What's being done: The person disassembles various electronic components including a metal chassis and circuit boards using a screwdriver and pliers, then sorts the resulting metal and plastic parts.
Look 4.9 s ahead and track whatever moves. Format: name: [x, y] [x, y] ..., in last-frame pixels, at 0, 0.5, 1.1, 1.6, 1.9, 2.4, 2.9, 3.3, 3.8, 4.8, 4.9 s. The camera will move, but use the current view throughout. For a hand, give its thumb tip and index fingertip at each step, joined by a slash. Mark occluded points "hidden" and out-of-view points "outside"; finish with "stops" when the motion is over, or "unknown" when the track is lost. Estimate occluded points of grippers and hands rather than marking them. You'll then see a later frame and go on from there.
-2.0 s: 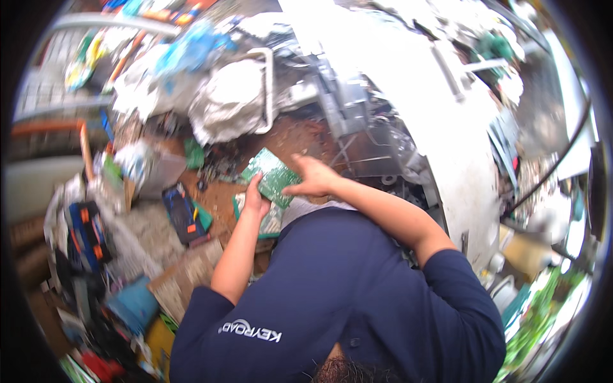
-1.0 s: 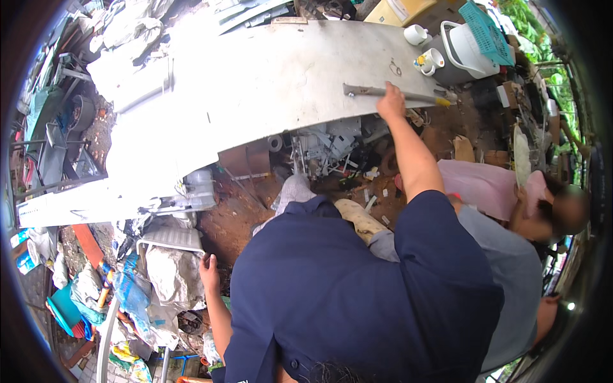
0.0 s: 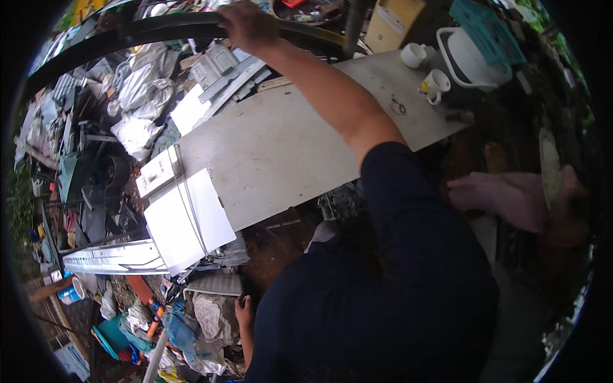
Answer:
bow saw with a dark curved frame and yellow end: [192, 26] [204, 21] stops
pair of thin metal strips with wires: [189, 206] [189, 206] [189, 206] [189, 206] [189, 206] [189, 206] [188, 200] [191, 193] [169, 238] [197, 227] [230, 234]
left hand: [247, 295]/[243, 294] [244, 303]/[239, 301] [237, 276]/[232, 272] [256, 291]/[248, 290] [277, 307]/[271, 309] [234, 278]/[226, 279] [207, 236]/[208, 233] [211, 234]/[214, 232] [185, 264]/[194, 265] [209, 298]/[217, 292] [222, 299]/[228, 294]
right hand: [228, 22]/[227, 10] [252, 89]/[256, 72] [407, 146]/[409, 144] [308, 178]/[309, 176] [205, 116]/[207, 114] [244, 247]/[241, 241] [286, 225]/[288, 218] [284, 259]/[287, 251] [283, 239]/[285, 230] [320, 304]/[325, 302] [319, 314]/[325, 312]

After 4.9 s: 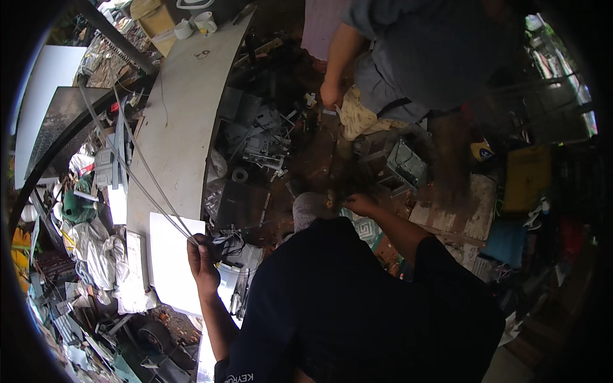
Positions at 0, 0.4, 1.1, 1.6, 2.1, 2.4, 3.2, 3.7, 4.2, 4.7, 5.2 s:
pair of thin metal strips with wires: [135, 168] [244, 119] [264, 119] [278, 128] [275, 110] [275, 98] [293, 38] outside outside outside outside
left hand: [200, 243]/[206, 237] [233, 187]/[234, 188] [261, 142]/[256, 146] [259, 153]/[256, 156] [256, 140]/[249, 146] [258, 130]/[253, 135] [276, 35]/[269, 39] outside outside outside outside
right hand: [341, 205]/[347, 201] [362, 200]/[367, 197] [381, 185]/[380, 185] [335, 135]/[338, 130] [333, 63]/[339, 59] [345, 74]/[353, 76] [362, 68]/[363, 73] [374, 22]/[375, 26] outside outside outside

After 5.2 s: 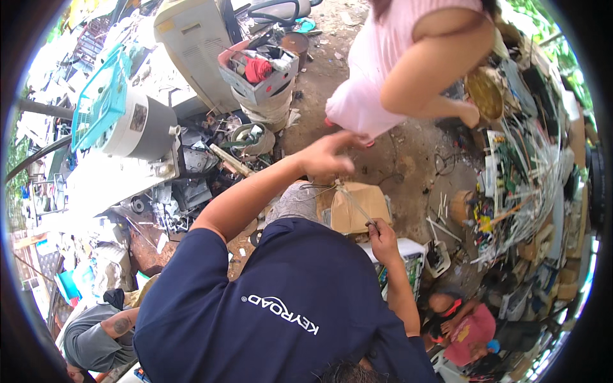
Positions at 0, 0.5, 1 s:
pair of thin metal strips with wires: [353, 202] [336, 74] [270, 38]
left hand: [346, 170]/[360, 140] [344, 75]/[349, 69] [237, 20]/[248, 21]
right hand: [370, 225]/[370, 223] [346, 100]/[343, 101] [325, 71]/[323, 68]

